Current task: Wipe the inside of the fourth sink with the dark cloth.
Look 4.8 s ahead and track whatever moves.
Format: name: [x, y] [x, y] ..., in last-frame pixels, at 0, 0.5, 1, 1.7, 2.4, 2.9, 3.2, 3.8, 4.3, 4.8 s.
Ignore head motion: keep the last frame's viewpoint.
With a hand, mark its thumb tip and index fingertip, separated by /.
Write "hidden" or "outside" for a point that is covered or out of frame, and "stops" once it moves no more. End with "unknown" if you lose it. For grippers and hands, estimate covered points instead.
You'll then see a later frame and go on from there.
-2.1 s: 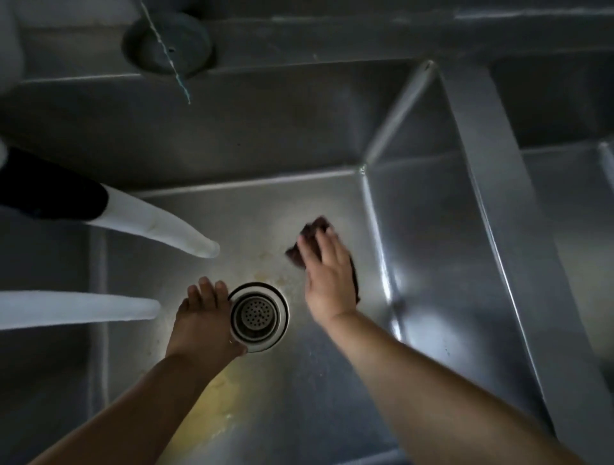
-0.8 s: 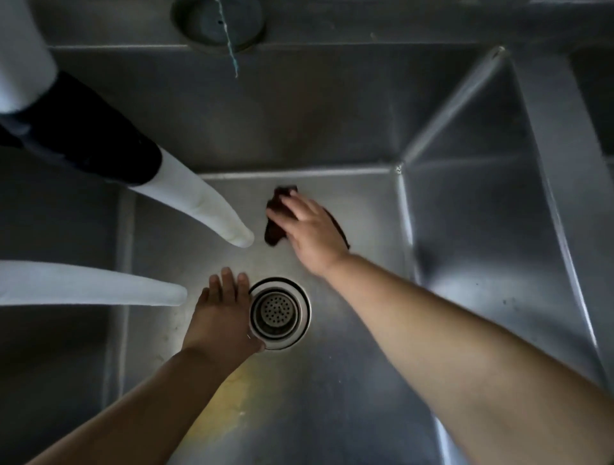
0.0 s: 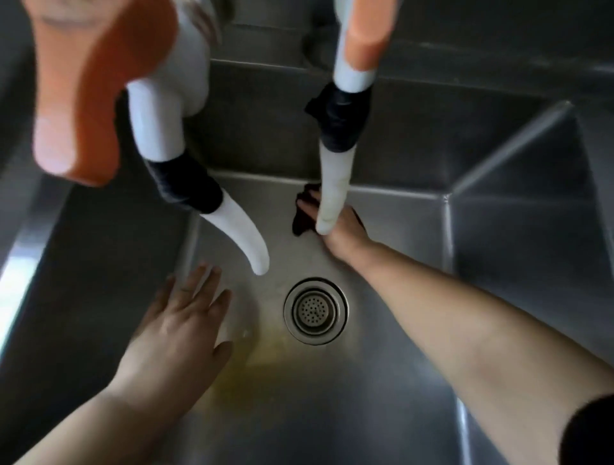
dark brown cloth: [311, 213] [246, 300] [245, 215] [209, 189] [165, 353] [174, 449] [222, 341] [215, 356] [275, 411] [226, 339]
left hand: [229, 350]/[226, 296] [115, 319]/[123, 298] [100, 342]/[106, 336] [89, 323]/[79, 339] [73, 328]/[69, 335] [66, 329]/[66, 339] [72, 328]/[62, 342] [66, 327]/[63, 335] [65, 330]/[58, 337] [66, 329]/[58, 334]
right hand: [309, 217]/[300, 196] [239, 326]/[226, 303] [243, 236]/[237, 211] [212, 199]/[203, 177] [174, 398]/[149, 373] outside [242, 351]/[214, 342] [224, 401]/[201, 378] [302, 434]/[264, 429] [230, 363]/[209, 345]

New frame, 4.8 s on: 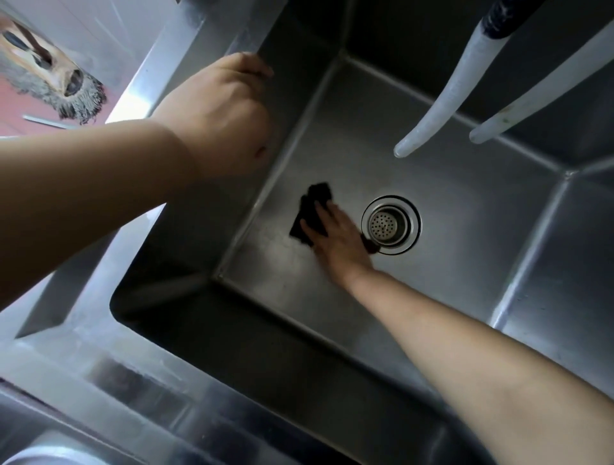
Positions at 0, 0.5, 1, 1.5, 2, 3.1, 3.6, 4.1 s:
dark brown cloth: [316, 216] [352, 285] [257, 243] [334, 323] [313, 317] [324, 376] [451, 380] [399, 358]
left hand: [258, 131]/[242, 136] [259, 134]/[241, 130] [256, 128]/[246, 124] [255, 129]/[246, 126] [258, 132]/[245, 127] [324, 257]/[323, 246] [321, 262]/[334, 243] [313, 277]/[351, 226]
right hand: [313, 236]/[300, 215] [365, 313]/[346, 289] [267, 263]/[245, 247] [351, 360]/[330, 350] [323, 337]/[305, 332] [334, 400]/[307, 374] [448, 401]/[438, 367] [386, 371]/[381, 355]

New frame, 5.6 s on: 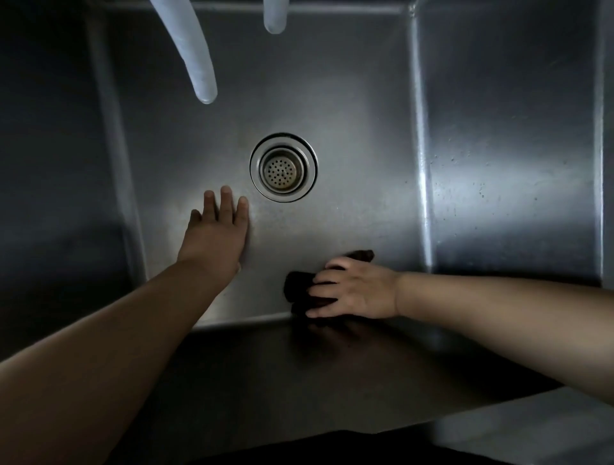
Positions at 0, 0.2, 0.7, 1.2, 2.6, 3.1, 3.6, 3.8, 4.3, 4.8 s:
dark brown cloth: [309, 290] [311, 243] [391, 105] [364, 122] [307, 166] [276, 171] [277, 162] [276, 167] [346, 43] [331, 199]
left hand: [240, 263]/[242, 194] [237, 259]/[240, 193] [239, 260]/[240, 193] [232, 254]/[239, 190] [249, 245]/[267, 170] [248, 243]/[264, 167] [248, 245]/[265, 164] [248, 242]/[266, 164] [245, 244]/[256, 159] [242, 240]/[257, 159]
right hand: [336, 301]/[309, 308] [335, 250]/[308, 248] [404, 125]/[391, 91] [355, 149]/[353, 118] [274, 181]/[275, 176] [288, 169]/[278, 165] [273, 175]/[268, 171] [278, 174]/[270, 171] [344, 78]/[328, 50] [346, 221]/[321, 215]

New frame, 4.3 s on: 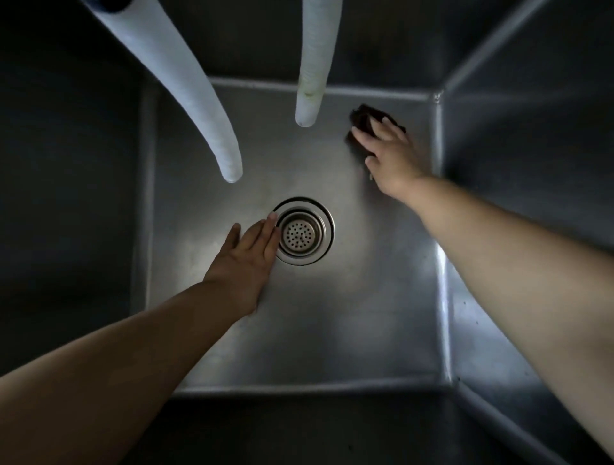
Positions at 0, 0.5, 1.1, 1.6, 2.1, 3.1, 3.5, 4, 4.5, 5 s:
dark brown cloth: [372, 125] [345, 268] [420, 178] [471, 145] [456, 323] [412, 301] [396, 296] [236, 270] [296, 350] [412, 335]
left hand: [252, 305]/[274, 223] [249, 302]/[276, 223] [252, 305]/[275, 222] [247, 303]/[273, 222] [254, 291]/[273, 225] [225, 295]/[239, 251] [182, 273]/[185, 233] [150, 261]/[148, 219] [157, 271]/[158, 229] [205, 272]/[211, 233]
right hand: [368, 154]/[355, 128] [359, 294]/[333, 284] [410, 203]/[400, 186] [449, 152]/[444, 143] [455, 362]/[449, 350] [417, 309]/[388, 290] [378, 320]/[388, 281] [222, 318]/[230, 258] [307, 374]/[287, 349] [420, 361]/[400, 341]

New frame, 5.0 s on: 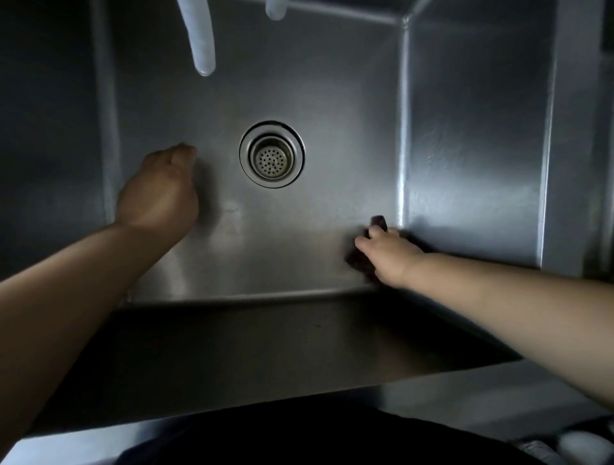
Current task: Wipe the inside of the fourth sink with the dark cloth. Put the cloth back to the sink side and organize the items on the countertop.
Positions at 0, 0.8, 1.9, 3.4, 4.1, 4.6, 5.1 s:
dark brown cloth: [372, 245] [316, 332] [377, 380] outside outside outside outside
left hand: [182, 181]/[185, 145] [175, 201]/[194, 162] [88, 291]/[138, 194] outside outside outside outside
right hand: [377, 266]/[362, 252] [303, 323]/[275, 321] [366, 371]/[320, 361] outside outside outside outside

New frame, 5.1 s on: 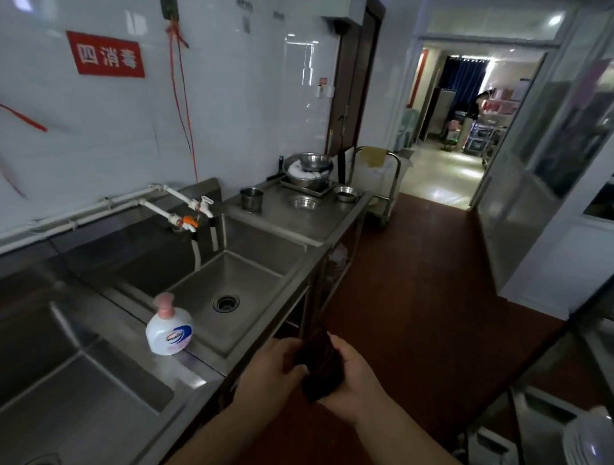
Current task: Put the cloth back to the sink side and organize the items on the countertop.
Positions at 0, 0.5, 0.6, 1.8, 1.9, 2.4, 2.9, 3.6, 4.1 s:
dark brown cloth: [319, 365] [321, 255] [320, 244] [310, 222] [308, 222] [302, 235] [303, 232] [304, 225] [306, 231]
left hand: [305, 364]/[304, 338] [331, 259]/[325, 248] [330, 251]/[324, 237] [303, 220]/[302, 219] [299, 223]/[300, 221] [290, 238]/[285, 239] [302, 237]/[292, 238] [302, 229]/[296, 225] [304, 237]/[295, 234]
right hand: [326, 340]/[304, 342] [331, 250]/[318, 243] [330, 240]/[318, 233] [312, 215]/[310, 214] [310, 216]/[308, 215] [306, 227]/[303, 227] [306, 225]/[303, 223] [305, 222]/[298, 219] [307, 224]/[301, 227]

